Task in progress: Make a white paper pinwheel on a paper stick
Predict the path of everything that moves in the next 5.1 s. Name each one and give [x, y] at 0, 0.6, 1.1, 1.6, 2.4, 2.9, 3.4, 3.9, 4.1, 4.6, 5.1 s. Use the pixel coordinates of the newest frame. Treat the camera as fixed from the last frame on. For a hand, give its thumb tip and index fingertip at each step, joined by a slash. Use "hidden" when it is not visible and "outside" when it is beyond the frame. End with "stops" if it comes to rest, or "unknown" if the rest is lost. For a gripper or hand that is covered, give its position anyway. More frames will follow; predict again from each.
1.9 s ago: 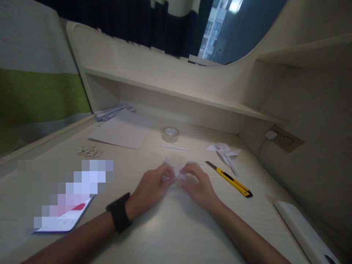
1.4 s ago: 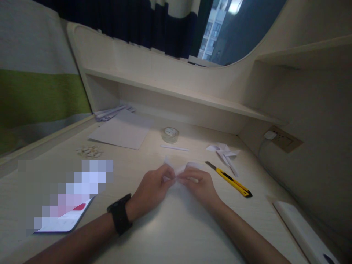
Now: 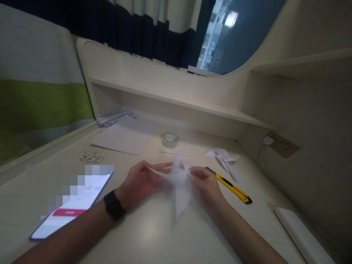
left hand: [157, 162]/[176, 165] [179, 180]/[178, 169] [175, 176]/[175, 174] [176, 181]/[174, 179] [181, 184]/[178, 169] [179, 185]/[180, 168] [180, 188]/[182, 172] [179, 187]/[182, 177] [179, 187]/[182, 178] [179, 188]/[181, 176] [179, 189]/[182, 181]
right hand: [188, 178]/[189, 172] [178, 183]/[183, 174] [182, 184]/[180, 171] [181, 182]/[183, 171] [189, 185]/[183, 180] [189, 182]/[184, 179] [191, 181]/[185, 181] [195, 181]/[188, 181] [194, 181]/[189, 181] [194, 181]/[188, 180] [189, 186]/[185, 182]

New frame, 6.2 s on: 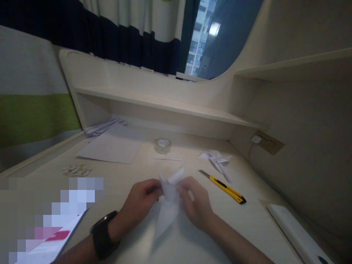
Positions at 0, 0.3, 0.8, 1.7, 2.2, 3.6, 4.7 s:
white paper pinwheel head: [170, 194] [170, 195] [166, 201] [159, 197] [163, 189] [168, 177] [206, 158]
left hand: [164, 189]/[169, 191] [166, 191]/[169, 195] [165, 194]/[167, 198] [162, 196]/[163, 196] [161, 190]/[165, 189] [170, 175]/[172, 171] [178, 159]/[178, 162]
right hand: [182, 189]/[179, 192] [180, 191]/[177, 194] [180, 196]/[172, 197] [175, 198]/[169, 198] [175, 190]/[172, 191] [173, 174]/[170, 175] [206, 155]/[204, 155]

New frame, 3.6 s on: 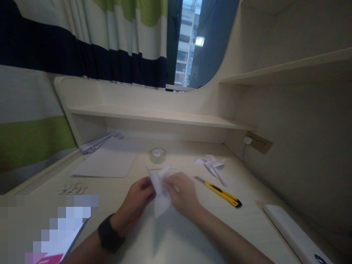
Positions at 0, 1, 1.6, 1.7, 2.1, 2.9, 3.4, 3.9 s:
white paper pinwheel head: [160, 188] [201, 161] [188, 170] [184, 173] [169, 176] [168, 192] [169, 185] [166, 189]
rolled white paper stick: [164, 168] hidden [159, 181] [159, 184] [150, 201] [158, 189] [153, 210] [156, 223]
left hand: [162, 185]/[164, 181] [173, 167]/[173, 170] [168, 162]/[167, 165] [166, 166]/[168, 168] [158, 178]/[163, 178] [161, 194]/[161, 190] [164, 189]/[158, 176] [167, 199]/[159, 185]
right hand: [166, 184]/[163, 185] [199, 161]/[197, 161] [187, 171]/[187, 169] [183, 174]/[183, 171] [174, 176]/[175, 177] [178, 187]/[176, 191] [177, 183]/[176, 184] [174, 184]/[172, 186]

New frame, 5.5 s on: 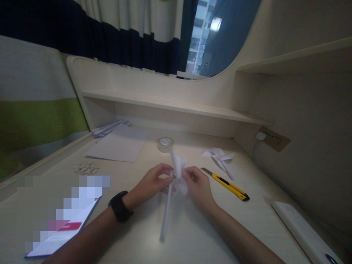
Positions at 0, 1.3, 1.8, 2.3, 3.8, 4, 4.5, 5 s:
white paper pinwheel head: [179, 175] [184, 173] [185, 179] stops
rolled white paper stick: [167, 207] [150, 190] [149, 191] [153, 192] [160, 191] [161, 191] [161, 190] [171, 178]
yellow utility knife: [227, 184] [227, 184] [227, 184] [224, 185] [193, 208] [194, 208] [194, 208] [188, 195]
left hand: [175, 178]/[173, 172] [165, 167]/[165, 162] [167, 166]/[168, 168] [166, 166]/[171, 171] [173, 169]/[176, 178] [175, 169]/[177, 178] [177, 171]/[179, 179] [175, 175]/[178, 180]
right hand: [183, 172]/[182, 174] [185, 171]/[184, 173] [188, 180]/[183, 180] [215, 179]/[218, 181] [182, 187]/[178, 188] [182, 187]/[179, 189] [183, 188]/[179, 188] [191, 194]/[185, 189]

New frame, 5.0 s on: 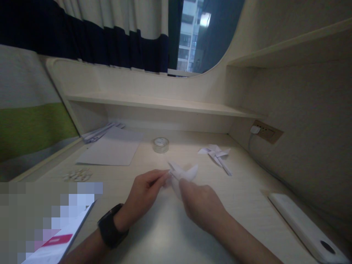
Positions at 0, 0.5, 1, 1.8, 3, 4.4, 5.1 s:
rolled white paper stick: [165, 180] [167, 179] [165, 179] [166, 177] [162, 180] [147, 190] [148, 167]
yellow utility knife: [183, 196] [177, 184] [192, 206] [205, 182] [200, 185] [218, 185] [226, 192]
left hand: [169, 176]/[173, 180] [166, 179]/[174, 173] [169, 178]/[172, 175] [169, 175]/[171, 184] [168, 171]/[171, 173] [159, 165]/[161, 170] [181, 173]/[177, 174]
right hand: [188, 194]/[181, 189] [182, 192]/[178, 192] [183, 192]/[176, 192] [191, 181]/[182, 169] [187, 183]/[178, 169] [211, 179]/[209, 172] [199, 168]/[195, 167]

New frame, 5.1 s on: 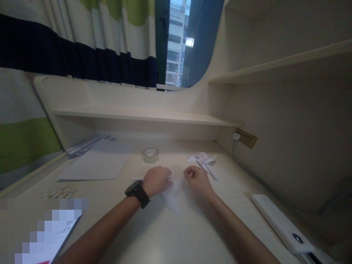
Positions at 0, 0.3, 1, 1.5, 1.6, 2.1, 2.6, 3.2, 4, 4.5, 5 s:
white paper pinwheel head: [172, 191] [174, 183] [154, 173] [161, 181] [163, 182] [170, 184] [166, 185] [162, 186] [165, 186] [169, 187] [167, 189]
rolled white paper stick: [137, 178] [140, 184] [148, 206] [144, 209] [145, 205] [139, 198] [131, 203] [152, 194] hidden hidden hidden
left hand: [170, 182]/[167, 183] [169, 173]/[166, 177] [160, 173]/[160, 175] [156, 173]/[166, 178] [159, 178]/[166, 179] [157, 179]/[162, 178] [145, 172]/[144, 181] [155, 180]/[151, 196] [155, 187]/[162, 178] [157, 189]/[161, 182] [159, 189]/[163, 185]
right hand: [187, 175]/[183, 174] [188, 189]/[185, 190] [165, 175]/[162, 173] [169, 181]/[167, 184] [169, 182]/[167, 184] [168, 188]/[166, 186] unknown

